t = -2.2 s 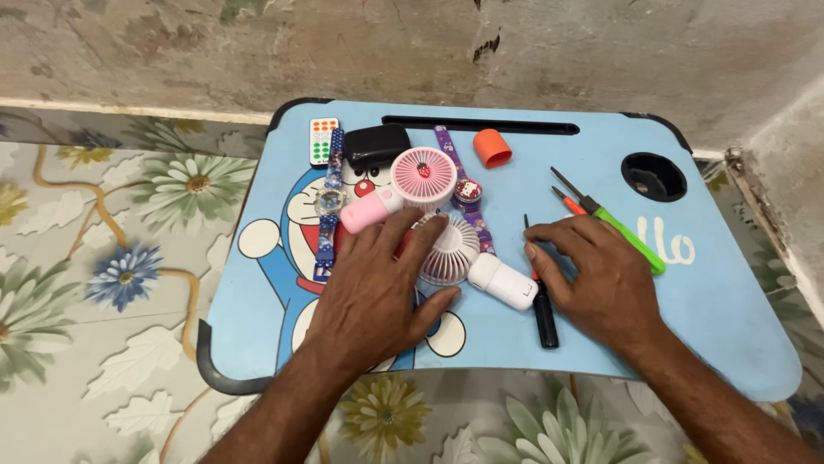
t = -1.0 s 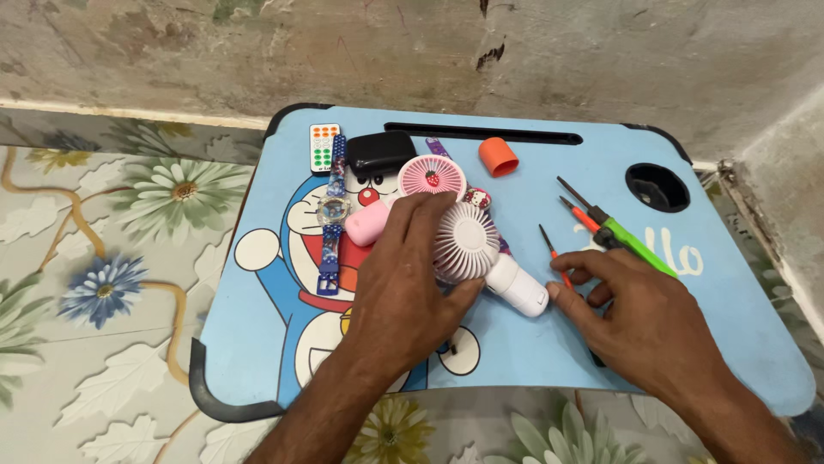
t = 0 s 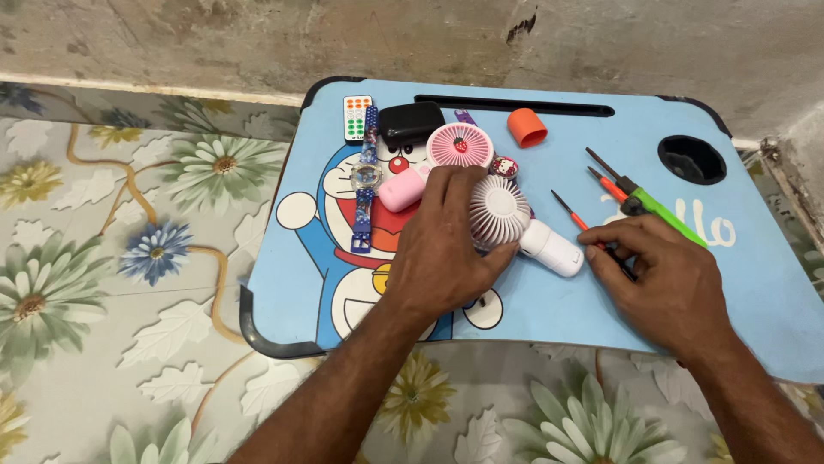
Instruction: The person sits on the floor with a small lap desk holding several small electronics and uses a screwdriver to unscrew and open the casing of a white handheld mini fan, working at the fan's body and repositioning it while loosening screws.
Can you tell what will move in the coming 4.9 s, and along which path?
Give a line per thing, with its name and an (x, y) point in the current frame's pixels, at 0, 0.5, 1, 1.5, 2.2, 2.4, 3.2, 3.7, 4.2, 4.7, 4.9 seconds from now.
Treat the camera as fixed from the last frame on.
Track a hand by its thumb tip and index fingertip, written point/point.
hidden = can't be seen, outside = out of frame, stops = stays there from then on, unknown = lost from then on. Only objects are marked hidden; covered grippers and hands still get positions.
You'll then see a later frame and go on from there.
white handheld mini fan: (521, 229) (522, 232) (518, 227) (516, 219) (517, 228) (519, 222) (522, 219) (522, 211) (519, 204) (515, 187) (513, 187)
screwdriver with black handle and orange shaft: (596, 242) (597, 244) (592, 241) (628, 226) (627, 206) (633, 205) (696, 223) (611, 224) (572, 216) (561, 187) (557, 190)
left hand: (513, 247)/(481, 173) (512, 252)/(479, 175) (510, 247)/(477, 169) (506, 239)/(484, 158) (509, 254)/(493, 159) (513, 250)/(483, 164) (520, 255)/(486, 165) (528, 249)/(486, 161) (511, 240)/(481, 148) (507, 226)/(477, 140) (504, 223)/(472, 137)
right hand: (592, 257)/(586, 239) (591, 258)/(586, 239) (589, 261)/(584, 236) (638, 231)/(629, 208) (646, 225)/(668, 206) (661, 212)/(680, 192) (678, 212)/(645, 210) (583, 208)/(587, 196) (530, 239)/(547, 201) (529, 216)/(535, 172) (522, 218)/(534, 169)

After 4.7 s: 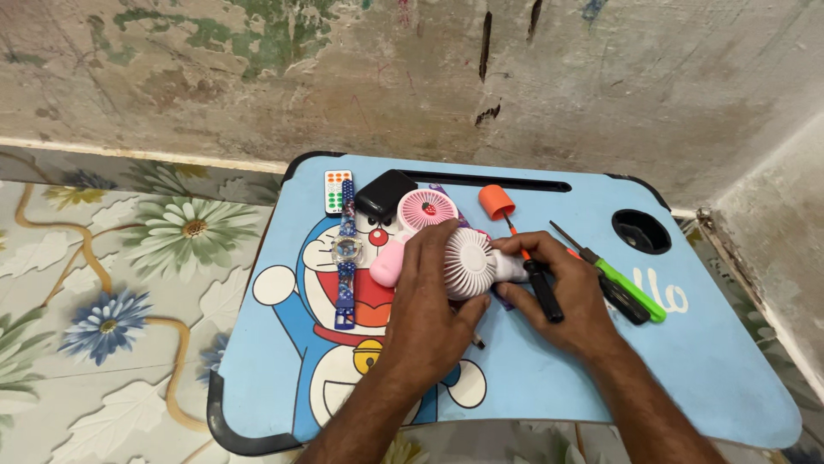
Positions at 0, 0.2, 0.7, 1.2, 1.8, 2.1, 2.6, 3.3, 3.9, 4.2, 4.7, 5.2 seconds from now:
screwdriver with black handle and orange shaft: (530, 266) (527, 268) (523, 275) (538, 271) (585, 302) (579, 304) (576, 304) (570, 315) (574, 314) (572, 315) (553, 328) (570, 309)
right hand: (502, 291)/(505, 249) (496, 292)/(505, 247) (511, 293)/(504, 250) (517, 281)/(517, 240) (549, 282)/(541, 270) (546, 286)/(533, 273) (527, 293)/(532, 275) (520, 297)/(520, 289) (522, 297)/(523, 294) (521, 294)/(520, 292) (504, 306)/(510, 298) (520, 291)/(518, 288)

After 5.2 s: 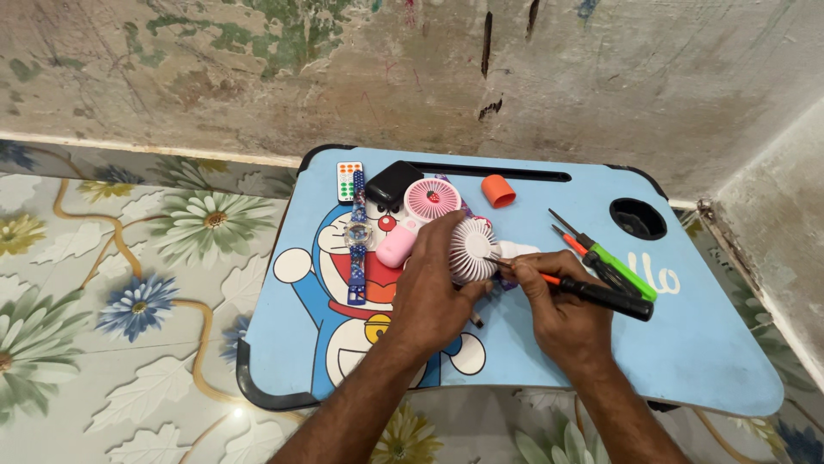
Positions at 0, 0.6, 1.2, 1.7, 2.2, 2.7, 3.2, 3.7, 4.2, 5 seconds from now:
screwdriver with black handle and orange shaft: (568, 285) (549, 303) (546, 307) (572, 288) (571, 288) (538, 284) (537, 276) (521, 261) (538, 269) (580, 290)
left hand: (487, 289)/(458, 213) (474, 263)/(460, 216) (468, 265)/(457, 221) (471, 265)/(457, 218) (469, 266)/(460, 217) (473, 274)/(469, 217) (480, 275)/(476, 218) stops
right hand: (521, 269)/(520, 267) (504, 284)/(511, 276) (498, 288)/(507, 277) (525, 270)/(528, 266) (527, 268)/(527, 259) (506, 271)/(522, 258) (506, 269)/(524, 261) (524, 281)/(518, 258) (507, 271)/(526, 254) (536, 270)/(531, 255)

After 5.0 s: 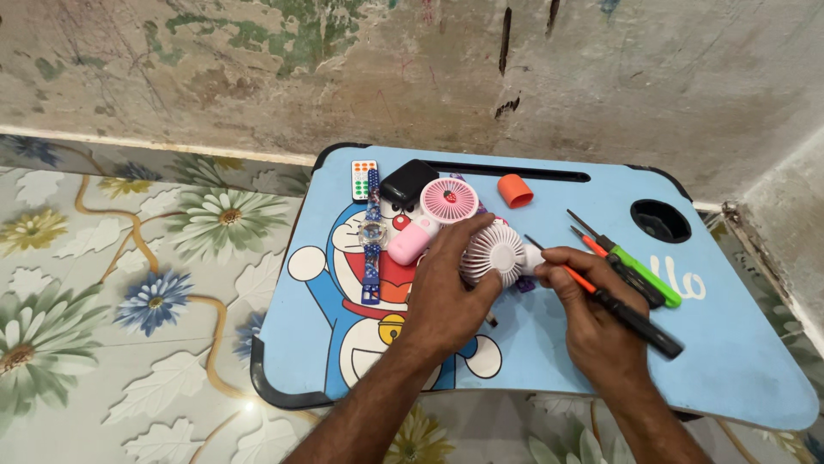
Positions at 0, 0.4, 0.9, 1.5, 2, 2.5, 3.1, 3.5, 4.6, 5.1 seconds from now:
screwdriver with black handle and orange shaft: (600, 295) (608, 261) (608, 262) (609, 237) (606, 235) (611, 239) (612, 275) (590, 271) stops
left hand: (496, 279)/(489, 218) (497, 282)/(495, 220) (498, 280)/(495, 220) (500, 284)/(498, 222) (500, 283)/(501, 222) (500, 275)/(492, 217) (476, 267)/(479, 214) (490, 277)/(479, 213) (509, 266)/(469, 225) (507, 263)/(468, 226)
right hand: (554, 273)/(549, 258) (550, 252)/(536, 248) (551, 250)/(540, 244) (558, 236)/(539, 241) (558, 234)/(541, 240) (569, 236)/(545, 241) (601, 242)/(589, 233) (558, 242)/(566, 235) (564, 243)/(564, 234) (561, 241)/(556, 235)

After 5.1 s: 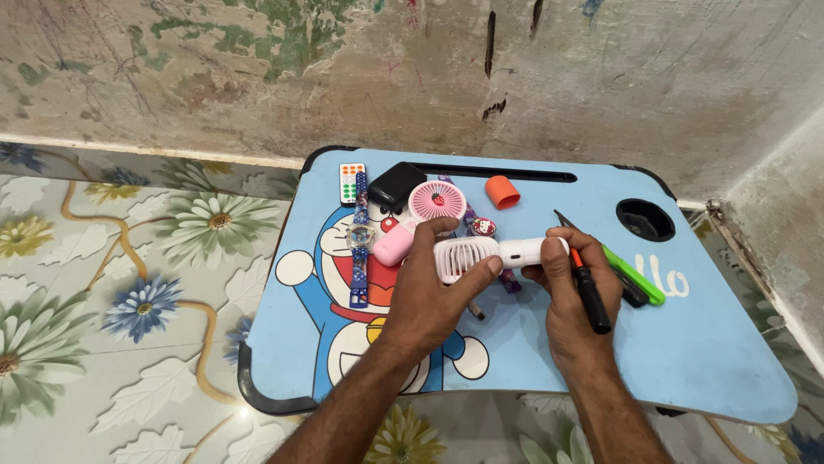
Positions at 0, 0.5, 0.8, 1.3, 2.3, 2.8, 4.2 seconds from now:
screwdriver with black handle and orange shaft: (581, 272) (604, 290) (589, 293) (592, 280) (581, 282) (576, 279) (562, 284)
left hand: (496, 264)/(458, 227) (480, 250)/(444, 227) (480, 250)/(446, 231) (481, 245)/(448, 229) (481, 248)/(452, 232) (488, 254)/(454, 232) (491, 258)/(454, 232)
right hand: (550, 241)/(545, 235) (572, 251)/(553, 238) (530, 261)/(531, 252) (529, 259)/(532, 255) (521, 259)/(526, 254) (521, 259)/(525, 254) (513, 265)/(516, 259)

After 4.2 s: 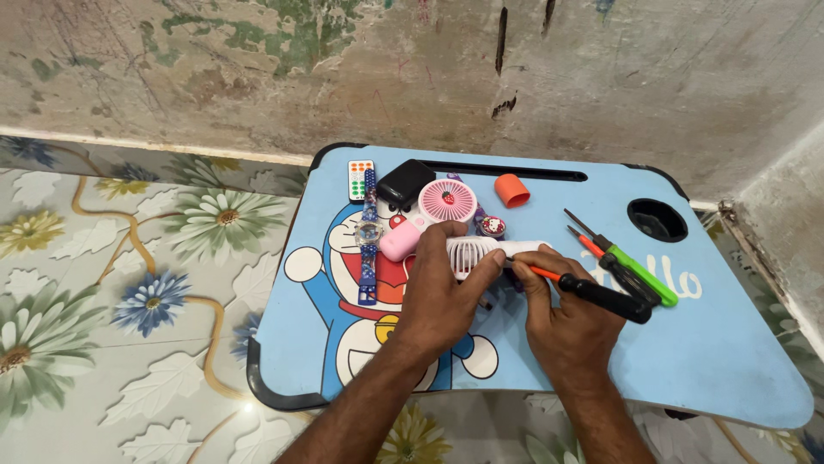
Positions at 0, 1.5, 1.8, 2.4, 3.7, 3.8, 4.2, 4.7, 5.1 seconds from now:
screwdriver with black handle and orange shaft: (570, 284) (584, 290) (584, 286) (580, 287) (616, 286) (612, 286) (599, 284) (596, 280) (593, 280)
right hand: (521, 264)/(524, 258) (528, 264)/(532, 255) (531, 262)/(536, 255) (528, 264)/(530, 253) (554, 255)/(558, 245) (552, 256)/(553, 246) (542, 257)/(546, 248) stops

